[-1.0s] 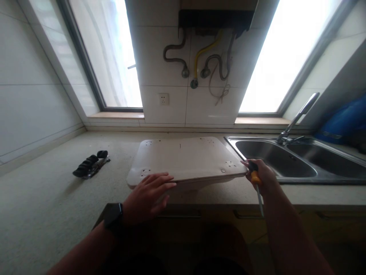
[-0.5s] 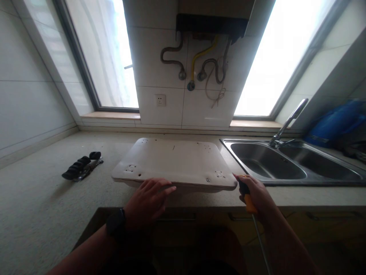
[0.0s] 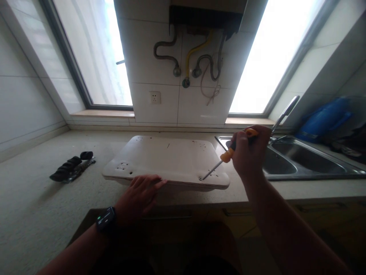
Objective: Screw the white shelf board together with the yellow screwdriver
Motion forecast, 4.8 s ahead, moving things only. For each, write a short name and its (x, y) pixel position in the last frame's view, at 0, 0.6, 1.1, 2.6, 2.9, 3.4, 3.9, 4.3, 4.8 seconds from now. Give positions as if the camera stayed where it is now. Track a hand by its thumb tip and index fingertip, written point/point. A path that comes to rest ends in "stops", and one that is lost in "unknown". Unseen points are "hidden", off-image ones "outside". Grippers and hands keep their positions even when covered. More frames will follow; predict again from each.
yellow and black screwdriver: (228, 155) (216, 154) (210, 155) (210, 150) (210, 151) (210, 149) (208, 149) (211, 150) (208, 149)
left hand: (153, 194)/(166, 181) (152, 194)/(166, 181) (163, 190)/(170, 181) (209, 174)/(209, 167) (207, 173)/(206, 172) (211, 173)/(203, 169) (208, 175)/(203, 174) (213, 176)/(200, 173) (210, 174)/(204, 172)
right hand: (238, 133)/(247, 130) (217, 138)/(225, 130) (205, 148)/(209, 133) (211, 143)/(208, 121) (215, 144)/(204, 125) (207, 142)/(204, 121) (212, 143)/(204, 124) (204, 144)/(204, 124) (214, 145)/(206, 123)

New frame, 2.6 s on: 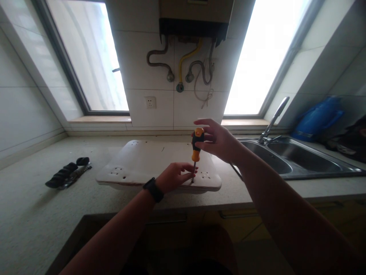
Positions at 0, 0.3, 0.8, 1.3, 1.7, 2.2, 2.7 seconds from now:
left hand: (198, 176)/(199, 169) (198, 175)/(197, 174) (201, 175)/(195, 172) (198, 177)/(194, 176) (202, 178)/(191, 175) (200, 176)/(195, 175) (202, 181)/(194, 171)

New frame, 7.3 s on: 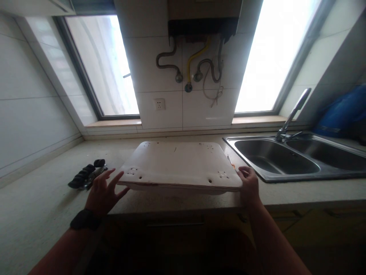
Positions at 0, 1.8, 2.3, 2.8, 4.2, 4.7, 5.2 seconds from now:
white shelf board: (180, 164) (181, 156) (187, 157) (192, 142) (173, 195) (177, 195) (176, 199)
white scalloped rail: (178, 191) (178, 183) (184, 186) (185, 172) (144, 180) (147, 183) (148, 180)
left hand: (127, 185)/(121, 172) (146, 186)/(147, 168) (142, 189)/(147, 169) (130, 193)/(132, 161) (148, 179)/(146, 192) (148, 181)/(141, 191) (146, 181)/(142, 189)

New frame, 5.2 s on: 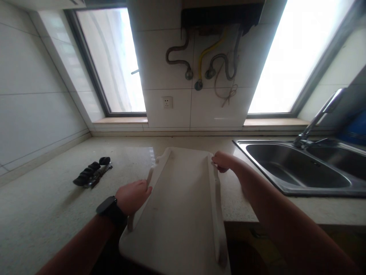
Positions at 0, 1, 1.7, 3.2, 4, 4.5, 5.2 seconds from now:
white shelf board: (182, 206) (165, 191) (179, 183) (179, 176) stops
white scalloped rail: (152, 183) (167, 155) (176, 156) (178, 153) stops
white scalloped rail: (217, 208) (174, 213) (177, 206) (180, 195) (181, 196) stops
left hand: (151, 186)/(146, 194) (151, 167)/(151, 162) (153, 214)/(155, 208) (133, 206)/(136, 199) (137, 209)/(136, 202) (137, 207)/(139, 201) (136, 211)/(136, 202)
right hand: (211, 160)/(211, 163) (189, 208)/(199, 188) (190, 211)/(204, 201) (226, 203)/(223, 196) (225, 205)/(224, 198) (226, 199)/(224, 192) (226, 199)/(224, 193)

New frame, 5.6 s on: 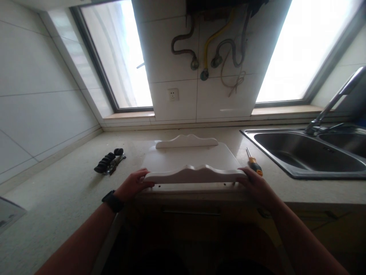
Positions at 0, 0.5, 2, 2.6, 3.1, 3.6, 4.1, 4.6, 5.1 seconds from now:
white scalloped rail: (187, 141) (187, 141) (187, 141) (187, 141) (187, 139) (187, 138) (191, 149) (193, 155) (193, 155)
left hand: (154, 184)/(153, 181) (153, 178)/(153, 173) (162, 140)/(159, 138) (163, 147)/(161, 143) (162, 145)/(161, 142) (161, 141)/(160, 140) (163, 149)/(163, 150) (163, 156)/(164, 154) (149, 168)/(149, 162)
right hand: (238, 178)/(236, 174) (233, 177)/(233, 170) (214, 133)/(214, 132) (213, 143)/(212, 141) (213, 140)/(213, 137) (214, 138)/(213, 139) (216, 145)/(219, 150) (215, 150)/(220, 154) (218, 147)/(217, 152)

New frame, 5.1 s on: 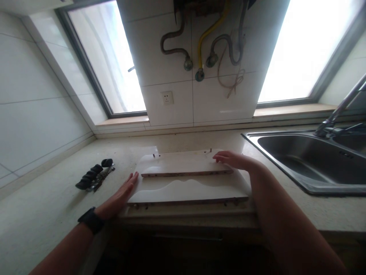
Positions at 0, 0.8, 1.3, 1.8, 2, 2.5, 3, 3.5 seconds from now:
white shelf board: (186, 178) (180, 184) (154, 195) (153, 197) (149, 192) (144, 171) (140, 165) (138, 163)
white scalloped rail: (187, 166) (177, 171) (154, 174) (152, 178) (151, 171) (143, 159) (138, 156) (136, 154)
white scalloped rail: (188, 192) (185, 199) (171, 195) (171, 195) (170, 185) (163, 163) (157, 157) (154, 154)
left hand: (134, 185)/(137, 175) (124, 211)/(128, 194) outside/(113, 235) (131, 272)/(128, 230) (141, 258)/(133, 219) (142, 209)/(137, 192) (135, 197)/(133, 183) (134, 196)/(131, 181)
right hand: (215, 157)/(215, 161) (241, 200)/(238, 188) (212, 165)/(207, 156) (189, 194)/(193, 180) (183, 180)/(188, 170) (174, 159)/(175, 156) (166, 154)/(170, 150) (163, 153)/(168, 149)

